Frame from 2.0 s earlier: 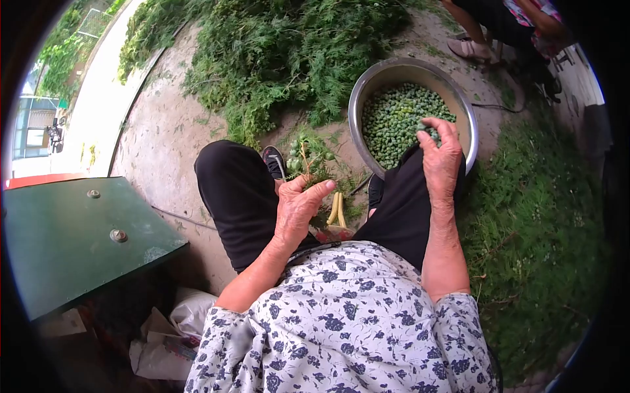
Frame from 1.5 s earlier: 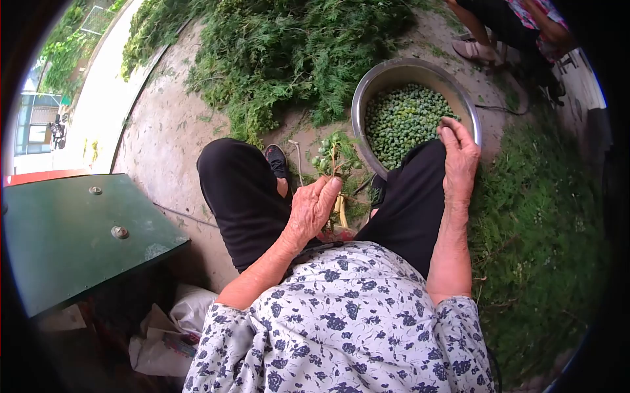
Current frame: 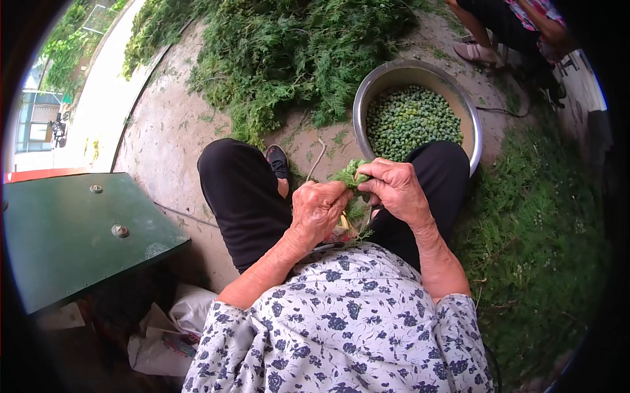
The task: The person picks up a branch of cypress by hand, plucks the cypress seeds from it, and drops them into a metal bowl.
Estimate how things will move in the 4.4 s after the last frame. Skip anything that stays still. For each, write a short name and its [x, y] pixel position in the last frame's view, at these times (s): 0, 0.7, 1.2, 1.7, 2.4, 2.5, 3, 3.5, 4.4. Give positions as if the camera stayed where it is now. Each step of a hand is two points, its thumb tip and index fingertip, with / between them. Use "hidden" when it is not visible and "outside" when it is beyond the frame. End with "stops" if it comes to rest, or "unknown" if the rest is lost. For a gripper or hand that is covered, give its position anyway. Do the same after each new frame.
small leafy cypress sprig: [348, 183] [357, 179] [355, 189] [356, 200] [357, 200] [356, 198] [348, 177] [341, 170] [345, 180]
left hand: [350, 193]/[338, 199] [346, 199]/[340, 189] [345, 199]/[343, 181] [342, 189]/[345, 187] [347, 190]/[349, 187] [348, 187]/[349, 185] [335, 177]/[335, 176] [337, 174]/[329, 169] [342, 187]/[347, 184]
right hand: [365, 183]/[358, 171] [451, 123]/[452, 117] [360, 194]/[352, 168] [369, 168]/[362, 169] [355, 186]/[354, 172] [355, 180]/[359, 169] [453, 130]/[458, 122] [352, 182]/[352, 180] [357, 177]/[352, 162]

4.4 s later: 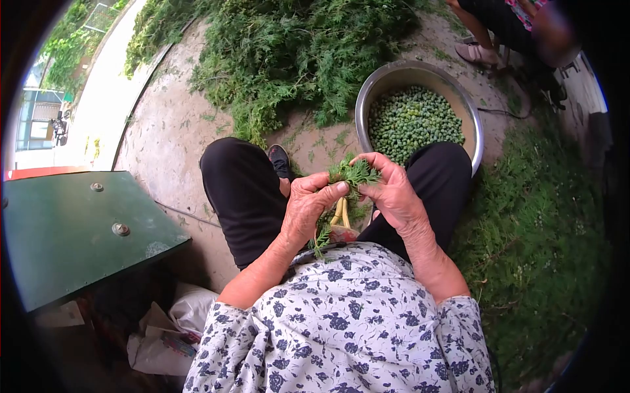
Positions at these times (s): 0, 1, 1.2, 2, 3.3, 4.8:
small leafy cypress sprig: [348, 179] [341, 171] [337, 173] [340, 178] [345, 182] [336, 177]
left hand: [346, 186]/[351, 183] [339, 178]/[341, 177] [334, 172]/[337, 170] [322, 169]/[335, 166] [334, 175]/[326, 183] [319, 164]/[326, 176]
right hand: [360, 176]/[356, 162] [348, 176]/[348, 165] [350, 177]/[351, 160] [351, 171]/[352, 158] [380, 144]/[381, 145] [341, 178]/[337, 169]

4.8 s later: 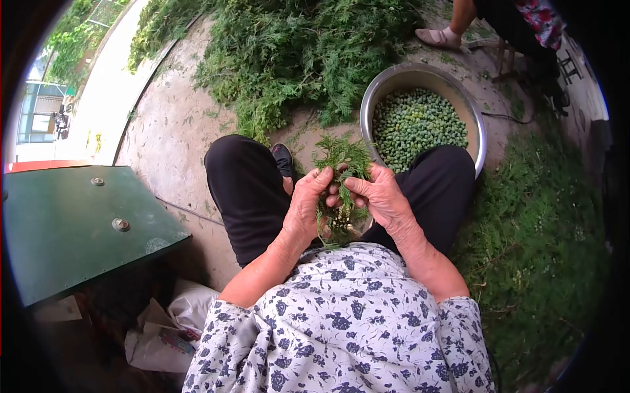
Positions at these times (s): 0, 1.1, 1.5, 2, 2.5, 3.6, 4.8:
small leafy cypress sprig: [343, 177] [280, 160] [292, 177] [194, 166] hidden hidden hidden
thin bare twig: hidden [336, 147] [332, 167] [293, 162] [271, 110] hidden hidden
left hand: [327, 164]/[333, 176] [273, 154]/[284, 157] [280, 161]/[290, 177] [190, 154]/[198, 162] [155, 135]/[155, 131] [140, 125]/[143, 125] [152, 109]/[158, 103]
right hand: [348, 178]/[344, 170] [461, 115]/[461, 104] [359, 134]/[349, 113] [315, 138]/[310, 130] [282, 93]/[290, 88] [267, 77]/[268, 77] [256, 112]/[259, 112]

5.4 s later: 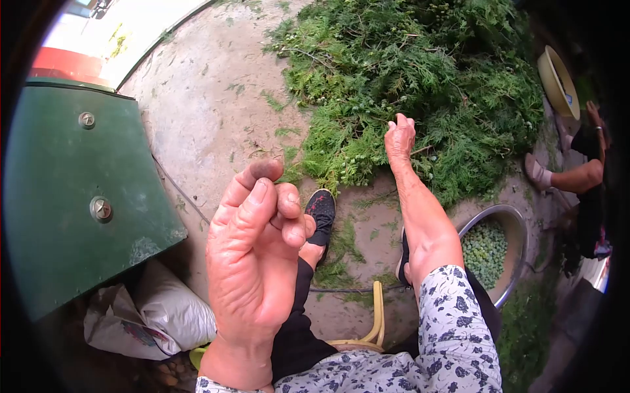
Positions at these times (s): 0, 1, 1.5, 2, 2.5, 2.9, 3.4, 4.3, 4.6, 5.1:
long-stemmed cypress branch with seeds: hidden hidden hidden hidden [477, 245] [500, 253] [517, 264] hidden hidden hidden
left hand: [254, 183]/[278, 161] [317, 174]/[330, 158] [324, 174]/[328, 161] [281, 178]/[286, 172] [350, 150]/[349, 151] [386, 160]/[383, 154] [393, 167]/[395, 158] outside outside outside
right hand: [384, 129]/[391, 122] [391, 103]/[394, 103] [435, 128]/[434, 120] [410, 208]/[414, 208] [373, 224]/[378, 224] [426, 216]/[430, 211] [446, 206]/[454, 203] unknown

